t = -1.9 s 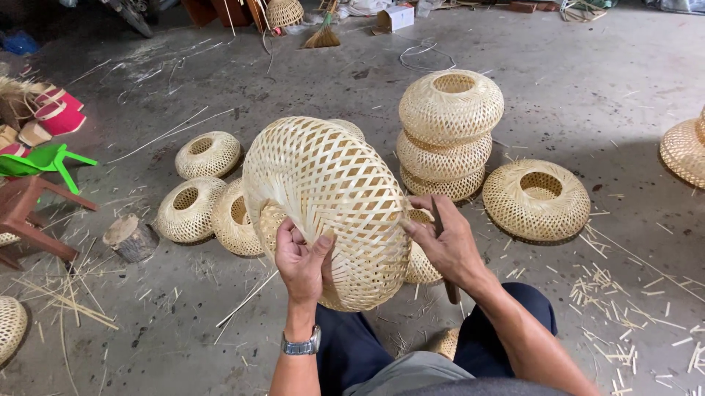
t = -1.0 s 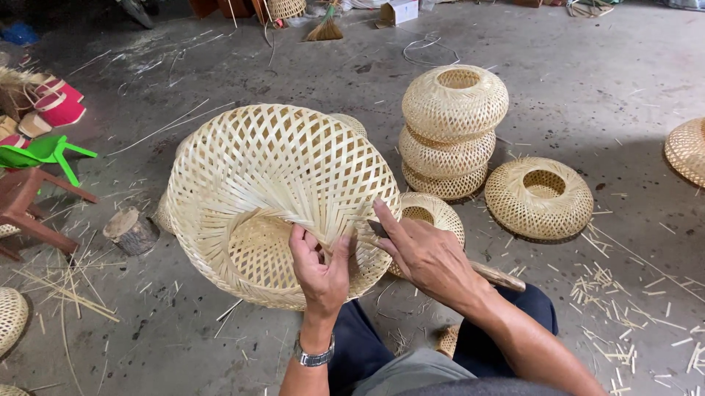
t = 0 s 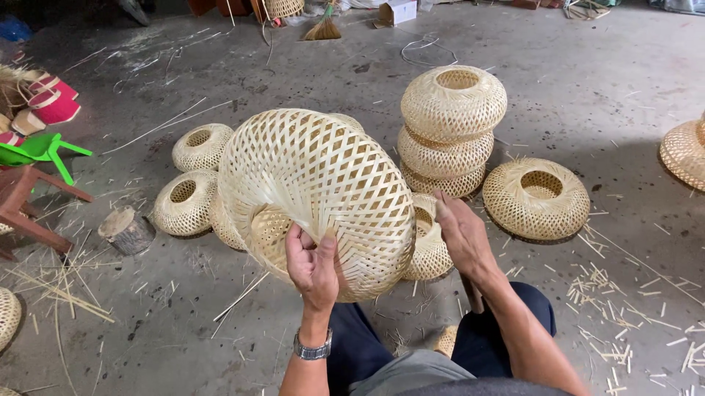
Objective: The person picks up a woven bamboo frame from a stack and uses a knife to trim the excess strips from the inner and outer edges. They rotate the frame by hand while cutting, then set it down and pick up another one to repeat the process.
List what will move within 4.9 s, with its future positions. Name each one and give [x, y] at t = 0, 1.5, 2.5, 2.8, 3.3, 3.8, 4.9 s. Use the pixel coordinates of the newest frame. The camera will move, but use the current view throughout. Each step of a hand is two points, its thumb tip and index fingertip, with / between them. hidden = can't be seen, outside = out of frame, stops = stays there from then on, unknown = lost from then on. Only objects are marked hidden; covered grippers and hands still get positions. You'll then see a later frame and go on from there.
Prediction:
round woven bamboo frame: [317, 205] [339, 215] [324, 202] [317, 200] [329, 207] stops
knife with wooden handle: [463, 264] [446, 236] [441, 256] [438, 252] [434, 245] [430, 239] [437, 259]
left hand: [327, 239]/[308, 214] [329, 224]/[317, 206] [314, 231]/[309, 215] [315, 237]/[308, 220] [311, 224]/[317, 217] [323, 229]/[315, 212] [328, 224]/[316, 205]
right hand: [440, 205]/[436, 196] [400, 255]/[397, 228] [398, 261]/[395, 238] [403, 246]/[418, 213] [382, 261]/[410, 204] [403, 231]/[395, 210] [392, 251]/[416, 199]

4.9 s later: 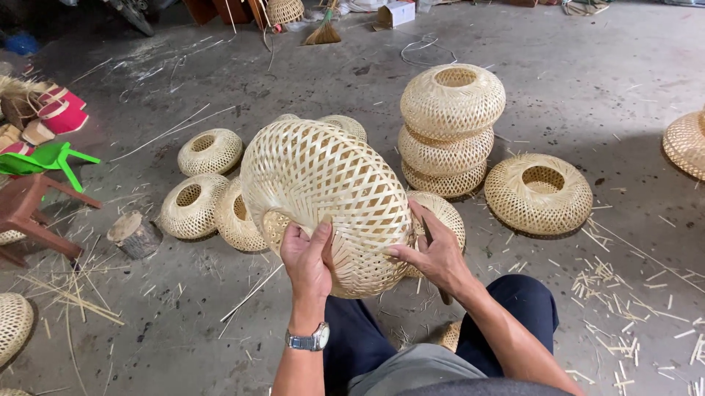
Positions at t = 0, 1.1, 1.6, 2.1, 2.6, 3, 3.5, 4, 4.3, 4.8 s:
round woven bamboo frame: [327, 208] [288, 196] [297, 202] [312, 200] [335, 208] [338, 210] [338, 211] [342, 214] [340, 215] [323, 193]
knife with wooden handle: [435, 257] [418, 240] [449, 268] [445, 312] [439, 238] [446, 227] [443, 230] [440, 235] [439, 238] [434, 244]
left hand: [326, 226]/[314, 207] [343, 236]/[322, 228] [326, 232]/[307, 222] [314, 226]/[300, 212] [336, 227]/[325, 211] [338, 226]/[328, 210] [336, 228]/[329, 211] [336, 235]/[328, 215] [336, 237]/[327, 217] [330, 228]/[318, 206]
right hand: [390, 251]/[412, 199] [390, 225]/[394, 188] [437, 206]/[435, 190] [433, 273]/[424, 271] [400, 232]/[397, 209] [409, 236]/[401, 208] [403, 238]/[398, 214] [398, 239]/[397, 213] [397, 242]/[396, 220] [395, 251]/[400, 221]

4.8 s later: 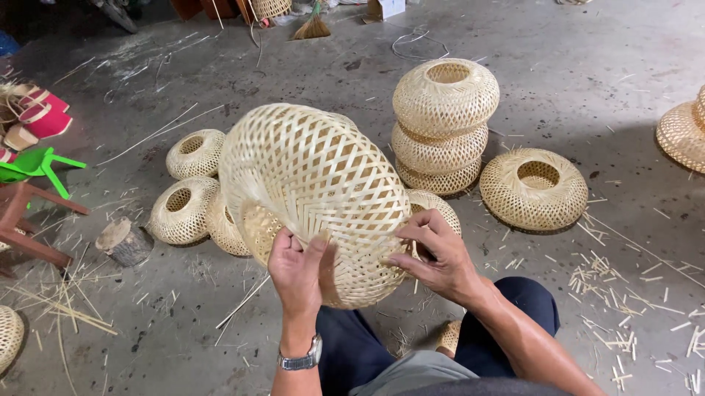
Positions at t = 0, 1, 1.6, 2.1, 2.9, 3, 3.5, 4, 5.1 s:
round woven bamboo frame: [315, 206] [304, 211] [310, 207] [313, 210] [282, 207] [284, 207] [289, 210] [302, 213] [296, 215]
knife with wooden handle: [432, 257] [413, 251] [434, 252] [430, 261] [425, 238] [427, 239] [426, 242] [412, 266] [406, 263]
left hand: [323, 243]/[311, 218] [337, 245]/[325, 232] [330, 251]/[321, 228] [336, 235]/[318, 218] [347, 246]/[337, 235] [348, 246]/[338, 237] [351, 247]/[341, 234] [343, 244]/[331, 232] [343, 244]/[334, 237]
right hand: [391, 265]/[396, 234] [373, 249]/[380, 224] [390, 248]/[405, 192] [391, 252]/[407, 201] [379, 234]/[385, 207] [379, 237]/[387, 207] [375, 237]/[382, 211] [368, 256]/[370, 233] [361, 255]/[360, 229]

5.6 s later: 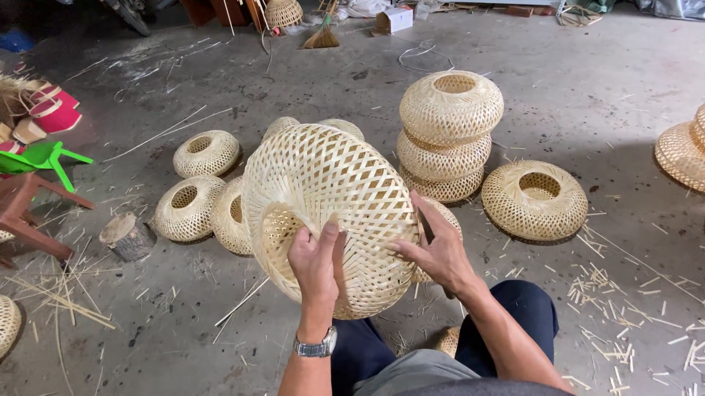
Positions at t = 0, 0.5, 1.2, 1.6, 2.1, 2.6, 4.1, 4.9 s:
round woven bamboo frame: [329, 220] [340, 216] [323, 212] [317, 211] [317, 210] [339, 214] [329, 207] [321, 199]
left hand: [333, 225]/[329, 213] [350, 224]/[340, 210] [356, 227]/[347, 218] [363, 228]/[351, 221] [350, 223]/[341, 218] [360, 222]/[341, 214] [330, 210]/[316, 195] [326, 219]/[315, 207]
right hand: [393, 246]/[418, 193] [393, 241]/[428, 196] [382, 237]/[426, 199] [381, 238]/[417, 200] [394, 230]/[415, 196] [410, 221]/[417, 203] [389, 241]/[409, 193] [383, 244]/[412, 198]

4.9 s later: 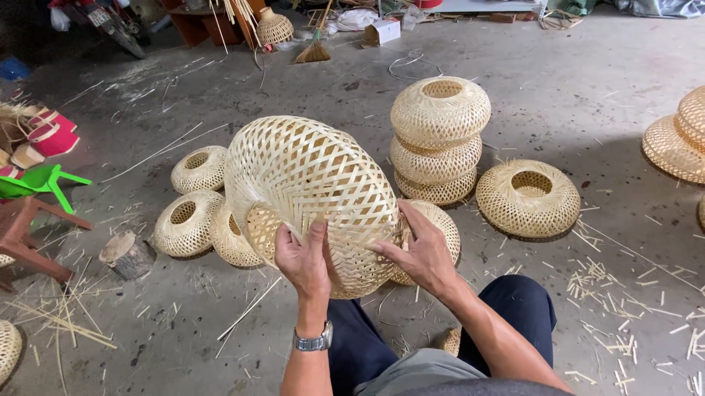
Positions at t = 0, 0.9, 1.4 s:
right hand: [376, 247]/[401, 200] [382, 235]/[389, 206] [389, 239]/[388, 217]

